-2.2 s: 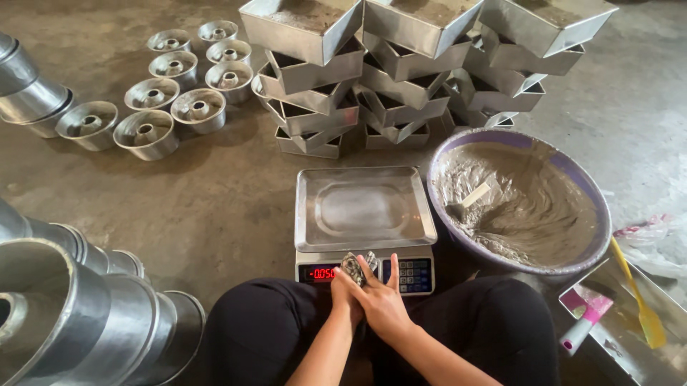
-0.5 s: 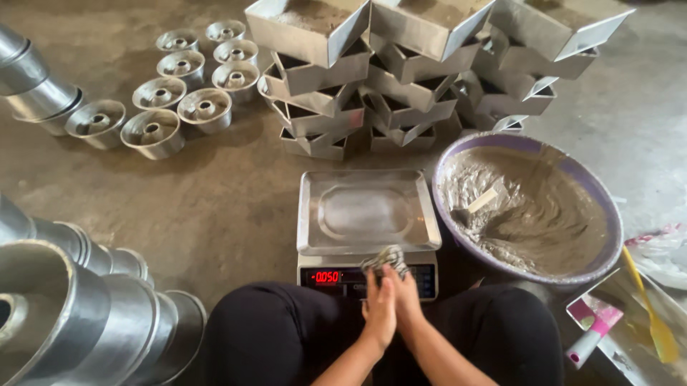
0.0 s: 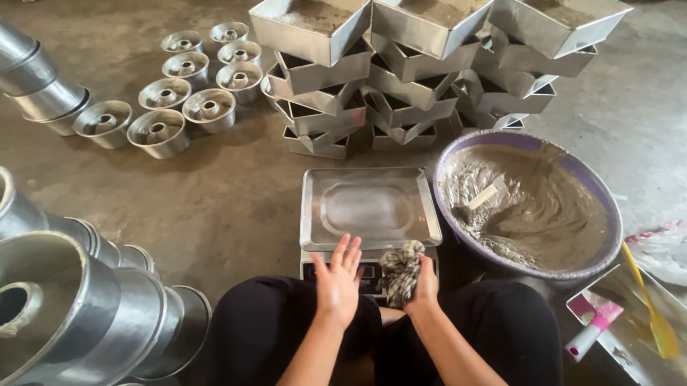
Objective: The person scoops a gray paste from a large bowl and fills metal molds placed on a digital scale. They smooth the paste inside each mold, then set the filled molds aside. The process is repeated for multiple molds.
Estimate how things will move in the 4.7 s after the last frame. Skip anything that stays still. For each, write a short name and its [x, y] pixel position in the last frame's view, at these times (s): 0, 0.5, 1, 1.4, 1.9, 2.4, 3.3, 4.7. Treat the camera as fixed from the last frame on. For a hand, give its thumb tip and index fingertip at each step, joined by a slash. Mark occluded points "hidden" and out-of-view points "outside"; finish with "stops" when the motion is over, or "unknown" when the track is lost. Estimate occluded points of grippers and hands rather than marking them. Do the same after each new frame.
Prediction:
checkered cloth rag: [400, 273] [410, 261] [391, 256] [396, 275] [391, 252] [503, 269] hidden hidden
round metal ring mold: [41, 302] [41, 302] [41, 302] [41, 302] [41, 302] [41, 302] [41, 302] [115, 221]
round metal ring mold: [131, 322] [131, 322] [131, 322] [131, 322] [131, 322] [131, 322] [131, 322] [197, 276]
stack of metal ring molds: [180, 330] [180, 330] [180, 330] [180, 330] [180, 330] [180, 330] [181, 324] [225, 293]
left hand: [316, 254]/[351, 236] [410, 290]/[394, 256] [395, 265]/[378, 248] [408, 299]/[397, 279] [398, 276]/[384, 249] [349, 290]/[352, 268] [195, 344]/[200, 331] [229, 308]/[204, 312]
right hand: [417, 251]/[400, 247] [402, 255]/[390, 264] [395, 255]/[378, 250] [403, 257]/[391, 275] [381, 253]/[379, 245] [557, 238]/[521, 233] [251, 220]/[241, 203] [187, 180]/[185, 169]

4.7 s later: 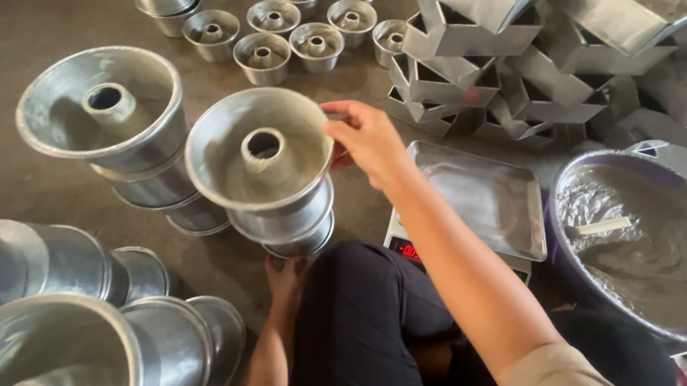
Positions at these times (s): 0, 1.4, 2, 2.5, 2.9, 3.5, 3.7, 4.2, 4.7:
cream plastic scooping spoon: [596, 227] [596, 227] [562, 252] [561, 258] [572, 262] [619, 205] [662, 193] [652, 203] [679, 210]
round metal ring mold: [261, 150] [477, 150] [467, 189] [493, 225] [492, 223] [538, 243] [580, 250] [596, 253] [572, 253]
round metal ring mold: [279, 214] [342, 122] stops
stack of metal ring molds: [299, 238] [346, 172] stops
left hand: [298, 252]/[270, 247] [409, 169]/[410, 148] [418, 202]/[425, 202] [439, 225]/[445, 232] [442, 228]/[445, 231] [491, 250]/[480, 238] [536, 251]/[517, 243] [539, 245]/[529, 244] [522, 256]/[509, 246]
right hand: [327, 125]/[321, 110] [528, 169]/[521, 148] [591, 261]/[585, 266] [611, 275]/[595, 267] [622, 274]/[610, 269] [619, 234]/[615, 227] outside outside outside

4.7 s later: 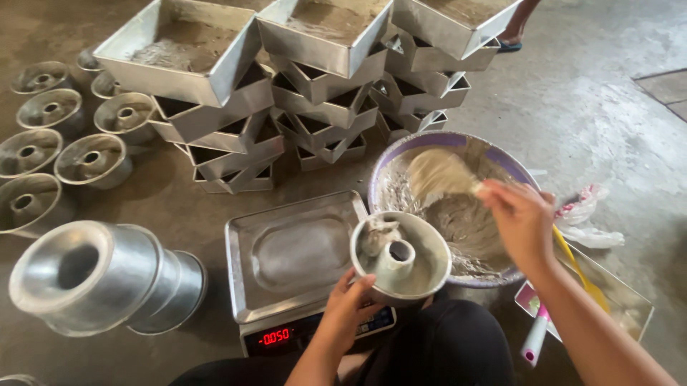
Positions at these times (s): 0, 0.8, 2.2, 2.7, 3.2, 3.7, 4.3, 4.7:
cream plastic scooping spoon: [451, 178] [435, 254] [328, 204] [483, 235] [499, 237] [324, 241] [300, 254] [284, 246]
round metal ring mold: [400, 255] [329, 257] [310, 243] [313, 245] [313, 245] [317, 242] [320, 240] [329, 243]
left hand: [368, 277]/[364, 266] [291, 288]/[306, 285] [317, 270]/[307, 268] [273, 315]/[260, 303] [225, 313]/[215, 301] [301, 270]/[291, 262] [319, 275]/[296, 256] [296, 254]/[294, 245]
right hand: [482, 202]/[478, 193] [437, 254]/[440, 259] [347, 214]/[345, 213] [511, 260]/[505, 244] [521, 281]/[519, 269] [363, 228]/[354, 232] [306, 237]/[312, 229] [294, 227]/[293, 222]

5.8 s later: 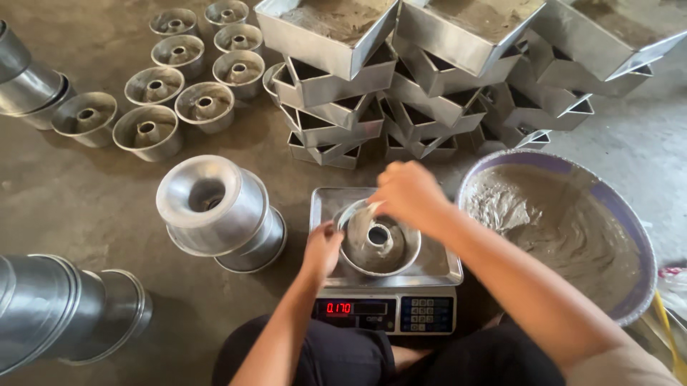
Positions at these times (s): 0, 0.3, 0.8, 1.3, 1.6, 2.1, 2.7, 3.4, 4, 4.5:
cream plastic scooping spoon: [362, 222] [381, 207] [377, 210] [383, 214] [427, 219] [497, 173] [388, 167] [396, 179] [461, 193] [511, 206]
round metal ring mold: [378, 237] [375, 234] [375, 234] [381, 234] [383, 235] [142, 67] [138, 222] [138, 111] stops
round metal ring mold: [208, 202] [208, 202] [208, 202] [208, 202] [208, 202] [208, 202] [208, 202] [208, 201] [369, 213] [424, 255]
left hand: [343, 233]/[334, 221] [346, 251]/[337, 243] [339, 235]/[334, 230] [344, 227]/[337, 221] [352, 255]/[346, 253] [139, 143]/[126, 135] [154, 219]/[146, 230] [244, 239]/[210, 188] [313, 223]/[314, 187] [373, 263]/[396, 264]
right hand: [380, 216]/[376, 205] [400, 201]/[400, 201] [396, 203]/[398, 204] [408, 207]/[411, 209] [467, 241]/[465, 229] [518, 218]/[519, 203] [408, 212]/[402, 200] [407, 220]/[404, 216] [465, 236]/[451, 242] [509, 250]/[492, 254]

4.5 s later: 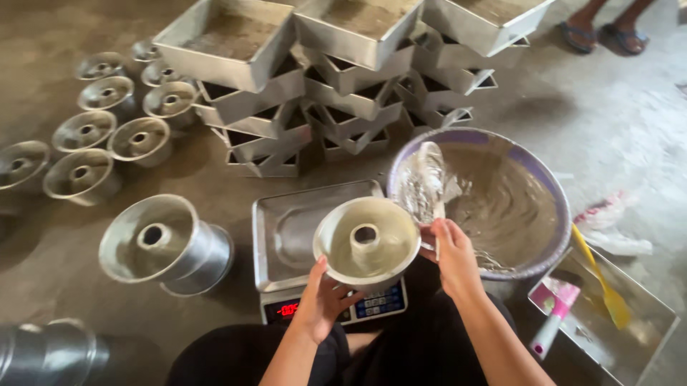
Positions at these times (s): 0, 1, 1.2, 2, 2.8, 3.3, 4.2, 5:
cream plastic scooping spoon: [434, 182] [474, 203] [447, 239] [428, 183] [459, 161] [483, 222] [414, 183] [352, 181]
round metal ring mold: [366, 242] [340, 246] [337, 247] [422, 229] [406, 232] [365, 237] [398, 225] [334, 229]
left hand: [318, 258]/[345, 256] [304, 269]/[312, 264] [303, 271]/[311, 266] [391, 237]/[392, 237] [378, 245]/[376, 243] [326, 257]/[339, 257] [375, 248]/[374, 244] [324, 253]/[324, 254]
right hand: [439, 222]/[427, 228] [494, 205]/[488, 208] [471, 234]/[469, 232] [480, 185]/[476, 176] [495, 186]/[494, 175] [506, 224]/[504, 221] [458, 195]/[457, 191] [365, 197]/[359, 203]

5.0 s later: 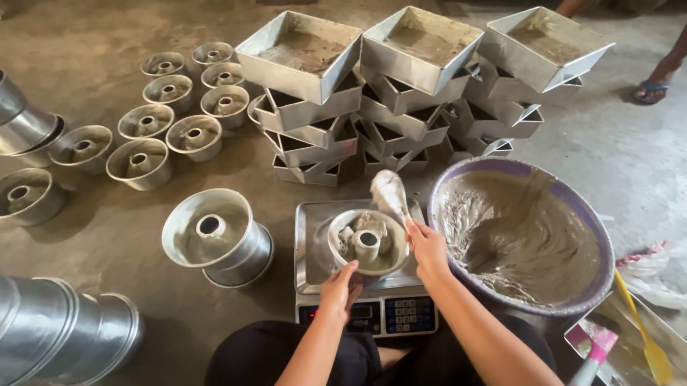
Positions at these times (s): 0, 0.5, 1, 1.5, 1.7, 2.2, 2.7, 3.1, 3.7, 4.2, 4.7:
cream plastic scooping spoon: [393, 198] [543, 293] [554, 272] [401, 236] [364, 243] [388, 243] [528, 244] [430, 236] [365, 247] [352, 236] [344, 247]
round metal ring mold: [368, 242] [371, 244] [371, 244] [376, 243] [379, 241] [379, 241] [378, 242] [378, 242] [381, 245] [386, 251] [374, 251]
left hand: [355, 265]/[353, 266] [310, 285]/[305, 276] [309, 282]/[304, 274] [353, 270]/[346, 262] [365, 275]/[354, 264] [361, 282]/[350, 263] [340, 287]/[331, 269] [342, 276]/[337, 263] [359, 271]/[349, 255] [348, 239]/[353, 235] [331, 242]/[334, 231]
right hand: [404, 215]/[397, 220] [571, 303]/[574, 308] [578, 319]/[569, 296] [444, 257]/[438, 253] [398, 260]/[386, 246] [414, 265]/[407, 261] [546, 258]/[544, 260] [466, 237]/[460, 234] [372, 235]/[376, 232] [358, 222]/[359, 215] [354, 240]/[351, 232]

